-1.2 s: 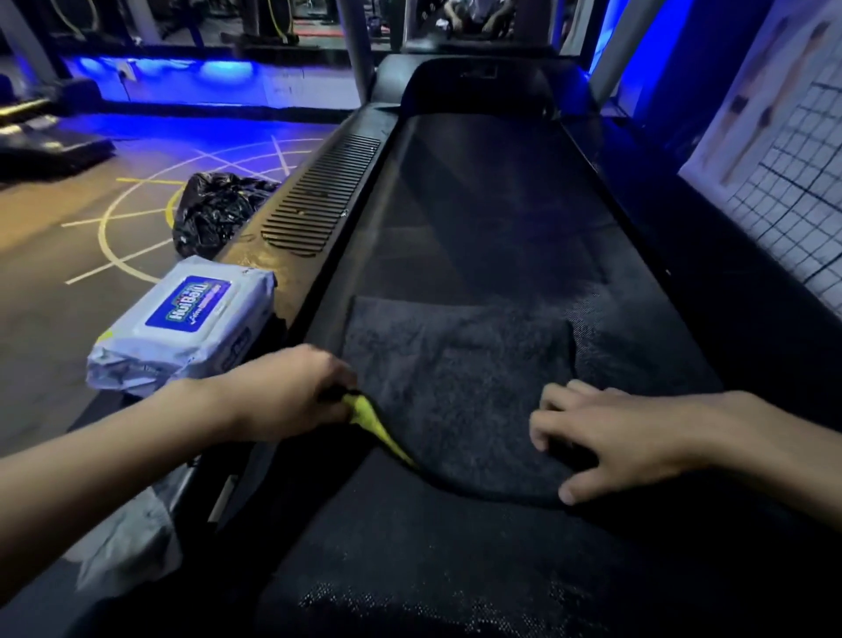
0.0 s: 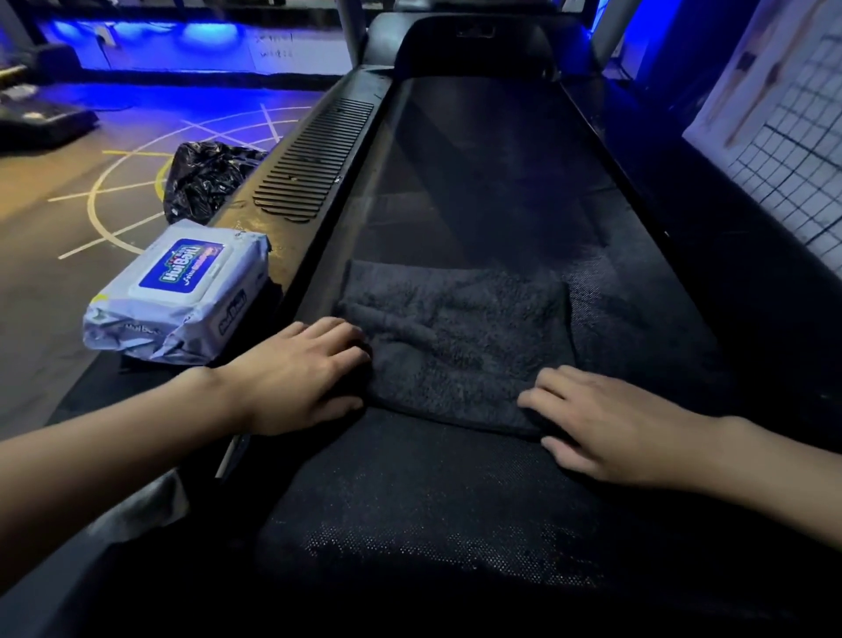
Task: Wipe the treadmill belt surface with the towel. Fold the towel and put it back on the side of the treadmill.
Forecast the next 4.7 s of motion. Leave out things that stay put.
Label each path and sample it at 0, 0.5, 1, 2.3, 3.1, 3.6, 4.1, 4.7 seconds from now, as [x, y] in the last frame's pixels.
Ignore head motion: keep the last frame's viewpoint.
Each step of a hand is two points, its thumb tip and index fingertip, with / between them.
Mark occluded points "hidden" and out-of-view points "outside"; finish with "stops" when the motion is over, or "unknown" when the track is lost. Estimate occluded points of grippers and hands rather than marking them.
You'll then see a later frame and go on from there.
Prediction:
dark gray towel with yellow trim: [458, 345] [467, 260] [478, 331] [510, 369] [498, 375] [437, 371] [403, 276] [256, 208]
left hand: [359, 396]/[361, 360] [352, 214]/[357, 215] [379, 397]/[382, 369] [379, 334]/[386, 314] [469, 300]/[460, 326] [395, 353]/[362, 319] [379, 259]/[385, 304] [220, 194]/[198, 196]
right hand: [548, 440]/[529, 417] [587, 218]/[578, 212] [591, 393]/[565, 395] [632, 363]/[623, 341] [545, 330]/[562, 319] [441, 346]/[468, 346] [408, 255]/[402, 226] [277, 207]/[286, 218]

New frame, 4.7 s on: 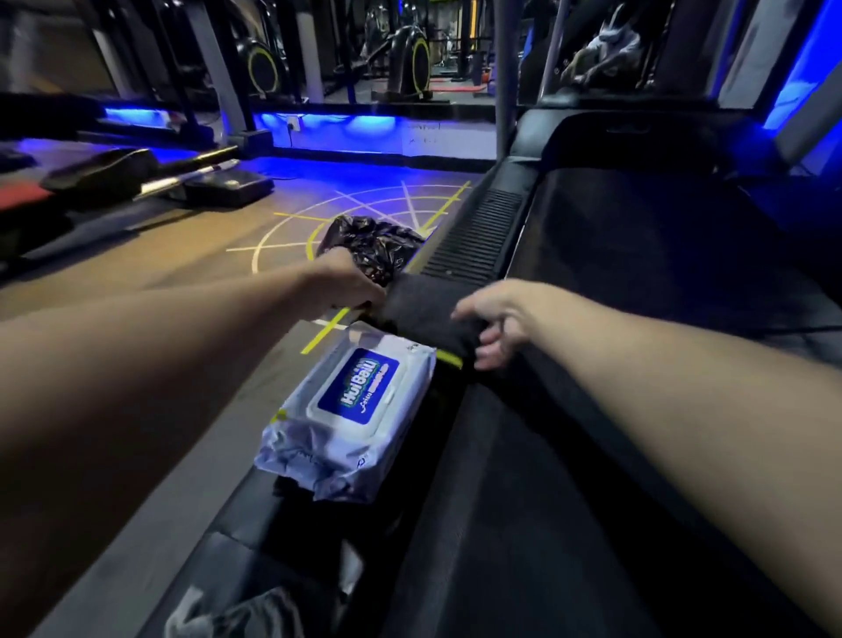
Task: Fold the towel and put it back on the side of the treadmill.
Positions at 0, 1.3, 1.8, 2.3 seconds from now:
crumpled grayish-white wet wipe: [239, 617] outside outside hidden
left hand: [395, 298]/[374, 297] outside unknown
right hand: [445, 315]/[448, 323] outside unknown

